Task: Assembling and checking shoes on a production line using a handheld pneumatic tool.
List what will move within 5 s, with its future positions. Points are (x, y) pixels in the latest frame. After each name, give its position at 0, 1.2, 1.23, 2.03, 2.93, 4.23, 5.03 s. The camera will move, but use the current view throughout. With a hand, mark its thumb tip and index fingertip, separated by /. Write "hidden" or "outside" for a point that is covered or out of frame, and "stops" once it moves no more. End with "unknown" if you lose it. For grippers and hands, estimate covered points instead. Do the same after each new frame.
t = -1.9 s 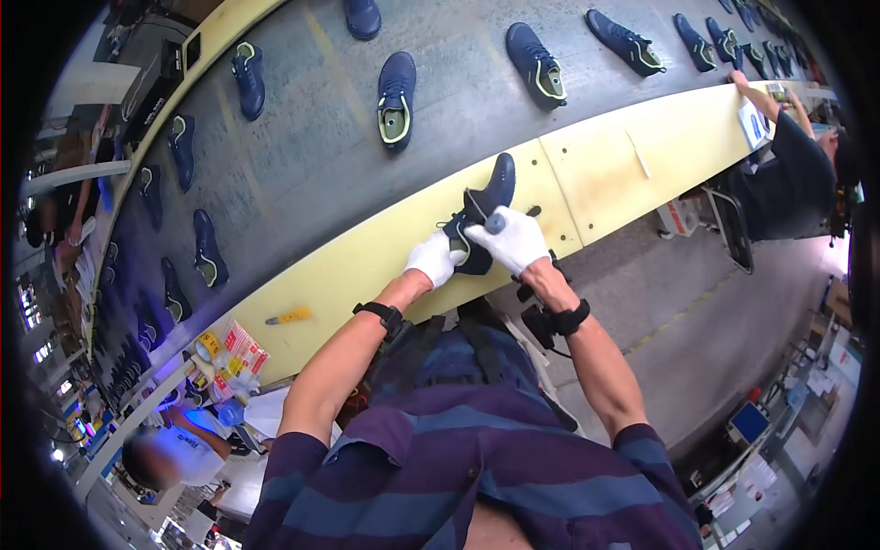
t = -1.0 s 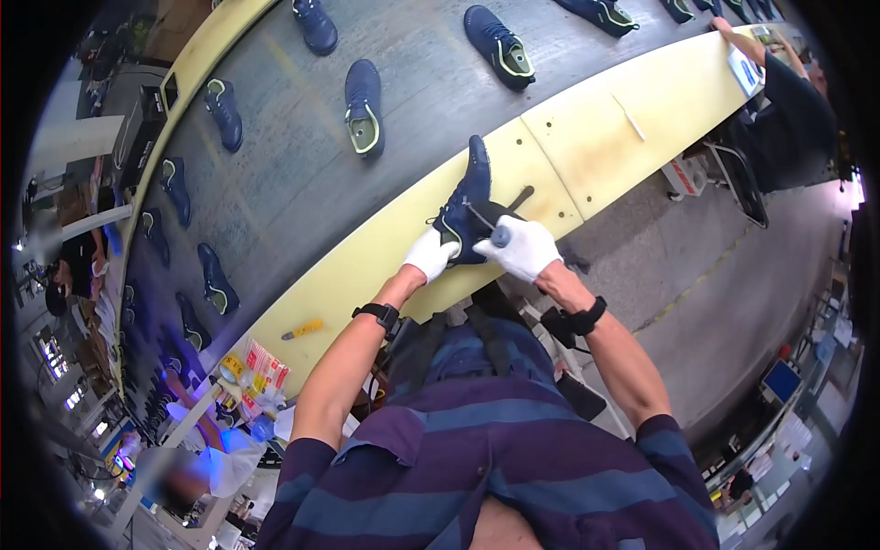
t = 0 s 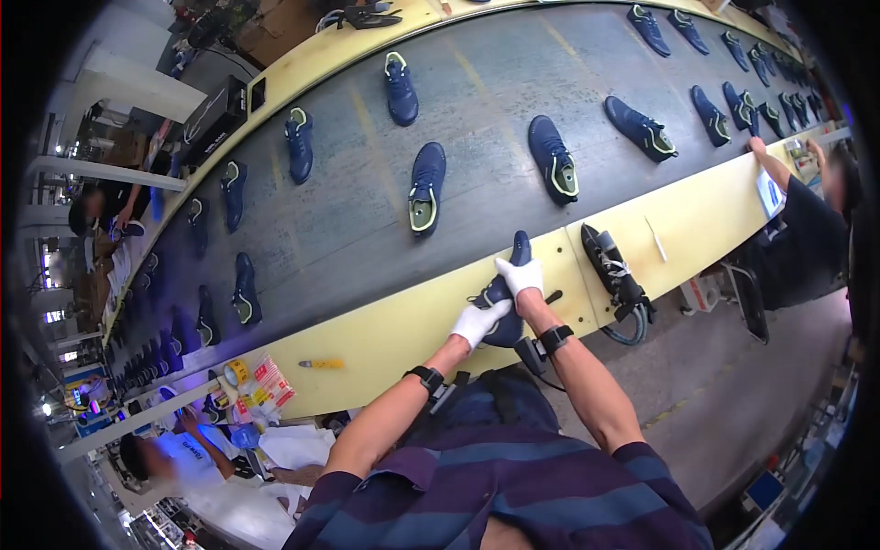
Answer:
navy sneaker with green lining: (506, 291) (474, 323) (472, 325) (442, 336) (459, 287) (304, 275) (282, 258)
navy sneaker with green lining: (426, 187) (426, 187) (426, 187) (426, 187) (426, 187) (426, 187) (408, 201)
black handheld tool with hose: (610, 268) (610, 268) (610, 268) (610, 268) (592, 263) (598, 260) (592, 252)
left hand: (506, 303)/(495, 310) (431, 343)/(469, 322) (431, 335)/(469, 321) (439, 341)/(458, 336) (474, 303)/(444, 270) (298, 299)/(306, 295) (420, 234)/(386, 220)
right hand: (495, 262)/(510, 263) (482, 315)/(488, 263) (481, 313)/(485, 267) (444, 341)/(458, 334) (572, 249)/(588, 244) (598, 243)/(611, 230) (596, 244)/(603, 235)

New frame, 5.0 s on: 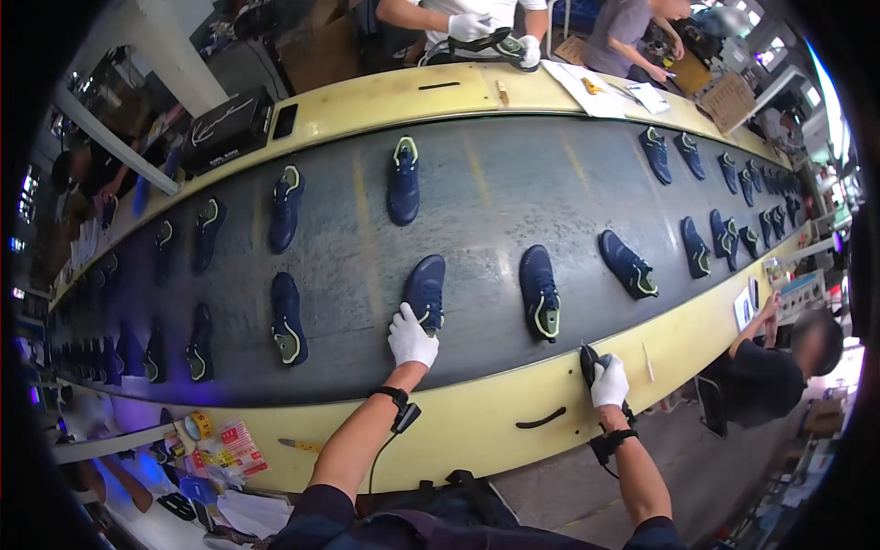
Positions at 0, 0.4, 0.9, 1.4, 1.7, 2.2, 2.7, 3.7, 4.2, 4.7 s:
navy sneaker with green lining: (425, 293) (492, 376) (523, 417) (526, 412) (521, 413) (517, 406) (518, 397) (515, 393) stops
black handheld tool with hose: (597, 375) (596, 363) (599, 380) (528, 432) (576, 416) (562, 401) (571, 419) (546, 431) (541, 416) (555, 431)
left hand: (437, 334)/(405, 310) (484, 416)/(468, 378) (488, 447)/(493, 412) (486, 443)/(485, 413) (489, 445)/(486, 408) (493, 438)/(487, 397) (506, 428)/(494, 412) (500, 420)/(495, 404) stops
right hand: (598, 366)/(605, 360) (595, 350)/(602, 344) (587, 376)/(598, 370) (505, 437)/(520, 429) (559, 417)/(571, 414) (546, 401)/(553, 396) (556, 424)/(566, 424) (532, 438)/(541, 437) (527, 424)/(536, 421) (542, 439)/(552, 439)

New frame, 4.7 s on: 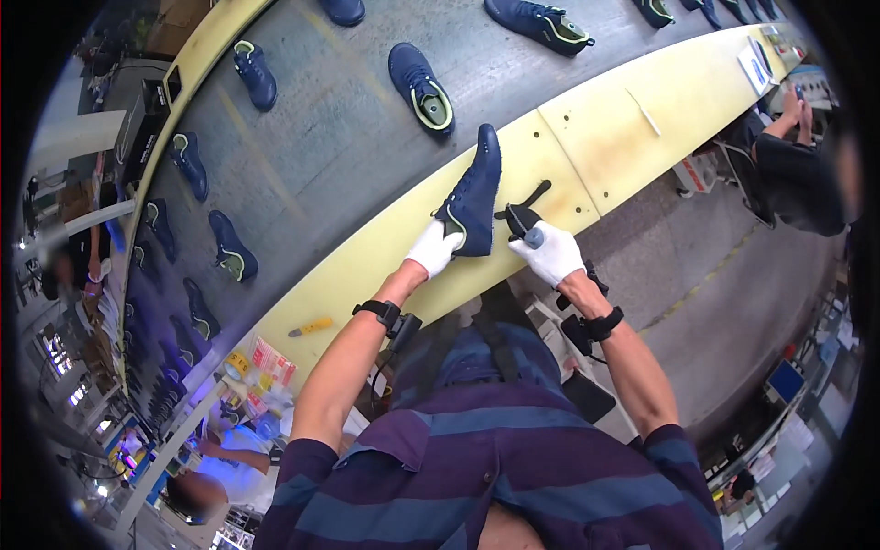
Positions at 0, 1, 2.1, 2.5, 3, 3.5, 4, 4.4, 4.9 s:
navy sneaker with green lining: (473, 194) (489, 185) (476, 197) (485, 199) (479, 198) (450, 196) (485, 181) (534, 141) (539, 159)
black handheld tool with hose: (529, 232) (498, 198) (527, 228) (586, 116) (607, 133) (607, 133) (602, 128) (626, 122) (610, 145)
left hand: (459, 233)/(453, 211) (467, 235)/(460, 224) (462, 236)/(455, 222) (472, 239)/(458, 232) (480, 254)/(460, 238) (463, 232)/(424, 191) (488, 215)/(454, 174) (547, 171)/(503, 122) (556, 187)/(513, 151)
right hand: (509, 245)/(528, 244) (476, 212)/(496, 210) (510, 242)/(529, 235) (570, 102)/(586, 95) (468, 169)/(465, 180) (469, 185)/(450, 207) (564, 111)/(579, 108) (607, 117)/(611, 107) (594, 144)/(604, 140)

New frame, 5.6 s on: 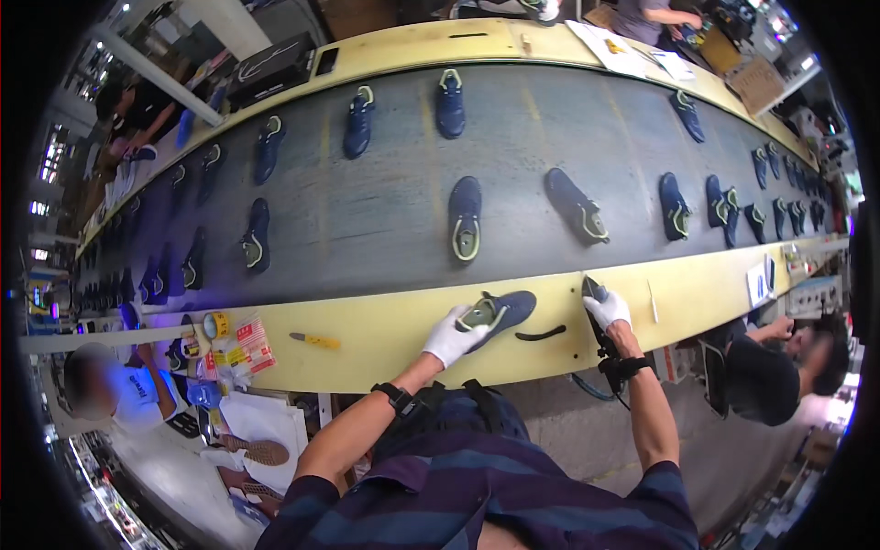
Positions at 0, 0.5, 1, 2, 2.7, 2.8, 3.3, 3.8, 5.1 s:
navy sneaker with green lining: (496, 315) (341, 237) stops
navy sneaker with green lining: (465, 219) (465, 219) (457, 222) (530, 304) (517, 301) (514, 302) (522, 305) (507, 306) (518, 304)
black handheld tool with hose: (600, 311) (604, 312) (609, 317) (609, 317) (609, 317) (609, 317) (609, 317) (601, 303) (535, 324)
left hand: (486, 334)/(472, 318) (346, 258)/(334, 255) (471, 252)/(437, 223) (499, 333)/(496, 316) (498, 334)/(488, 314) (499, 338)/(490, 317) (496, 332)/(484, 312) (495, 326)/(489, 316) (499, 330)/(491, 319)
right hand: (582, 300)/(592, 298) (601, 300)/(616, 300) (532, 316)/(541, 297) (511, 327)/(515, 318) (485, 319)/(493, 320) (481, 320)/(491, 322) (505, 339)/(504, 331) (599, 290)/(608, 285) (518, 324)/(535, 329)

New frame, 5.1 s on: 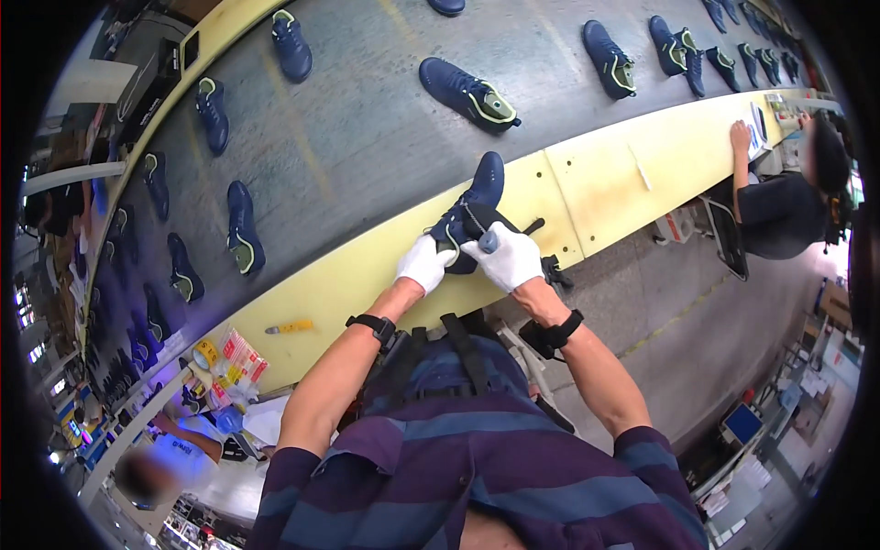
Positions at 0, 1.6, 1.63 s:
black handheld tool with hose: (491, 235) (529, 246) (526, 243)
left hand: (453, 252)/(442, 240) (462, 245)/(461, 224) (462, 245)/(461, 224)
right hand: (464, 247)/(488, 245) (506, 252)/(525, 258) (505, 251)/(524, 257)

